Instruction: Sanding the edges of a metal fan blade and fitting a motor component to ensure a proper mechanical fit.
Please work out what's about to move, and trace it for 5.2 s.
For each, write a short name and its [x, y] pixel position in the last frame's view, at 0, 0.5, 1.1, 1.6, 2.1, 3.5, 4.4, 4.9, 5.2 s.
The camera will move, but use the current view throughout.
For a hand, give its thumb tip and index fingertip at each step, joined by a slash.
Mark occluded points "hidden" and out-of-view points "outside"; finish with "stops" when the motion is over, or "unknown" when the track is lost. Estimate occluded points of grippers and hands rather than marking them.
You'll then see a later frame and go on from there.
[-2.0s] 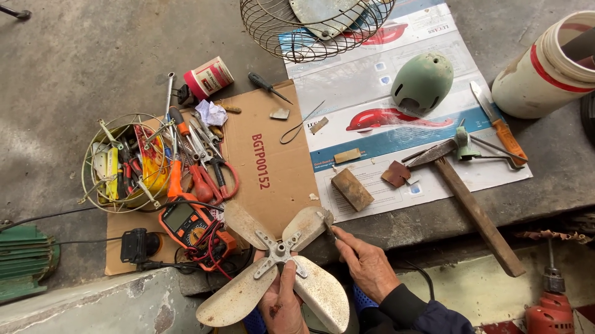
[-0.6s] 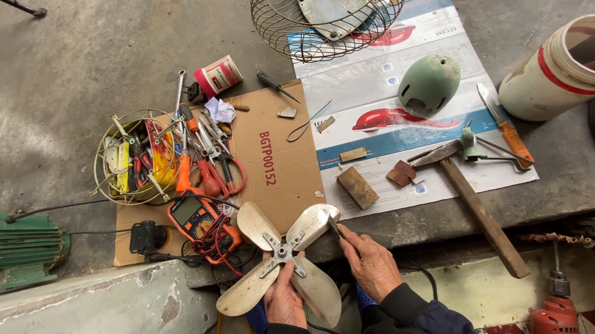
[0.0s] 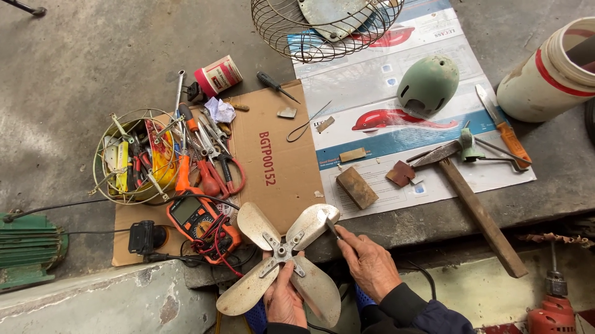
left hand: [289, 268]/[268, 251] [289, 267]/[269, 250] [289, 268]/[269, 250] [290, 268]/[270, 250] [290, 268]/[270, 249] [286, 259]/[265, 239] stops

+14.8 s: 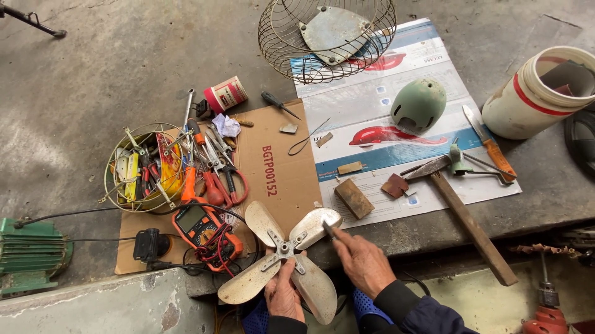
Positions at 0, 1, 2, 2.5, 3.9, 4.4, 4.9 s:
four-blade metal fan propeller: [284, 249] [313, 230] [317, 232] [318, 234] [293, 235] [309, 228] [312, 209]
green-handled utility knife: [330, 232] [396, 213] [379, 211] [377, 210] [490, 182] stops
reddish-brown sandpaper piece: [394, 186] [394, 186] [394, 186] [394, 186] [399, 181] [383, 206] [392, 211]
left hand: [291, 264]/[272, 247] [320, 246]/[306, 225] [326, 250]/[303, 227] [327, 251]/[303, 229] [299, 250]/[289, 231] [313, 241]/[312, 227] [309, 224]/[309, 224]
right hand: [338, 244]/[333, 228] [394, 209]/[393, 222] [384, 213]/[386, 229] [383, 213]/[385, 227] [398, 184]/[411, 172] [389, 198]/[391, 193] [386, 211]/[389, 214]

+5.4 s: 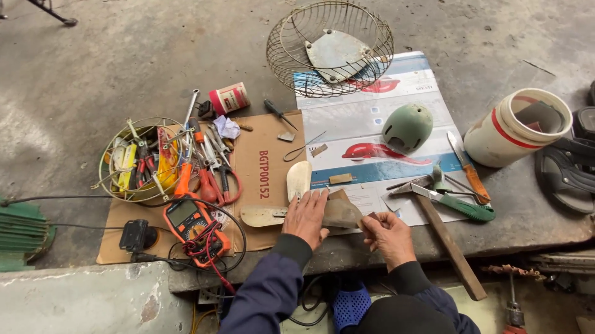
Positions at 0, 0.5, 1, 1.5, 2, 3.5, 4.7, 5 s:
reddish-brown sandpaper piece: [371, 220] [368, 230] [362, 226] [357, 228] [345, 216] [361, 228] [363, 215] [365, 223]
left hand: [325, 231]/[325, 191] [316, 228]/[325, 200] [312, 229]/[322, 204] [316, 232]/[326, 204] stops
right hand: [364, 218]/[370, 223] [365, 227]/[363, 230] [352, 224]/[357, 228] [345, 229]/[363, 238] [333, 216]/[356, 215] [347, 230]/[364, 236] [352, 214]/[362, 223] [353, 224]/[364, 232]

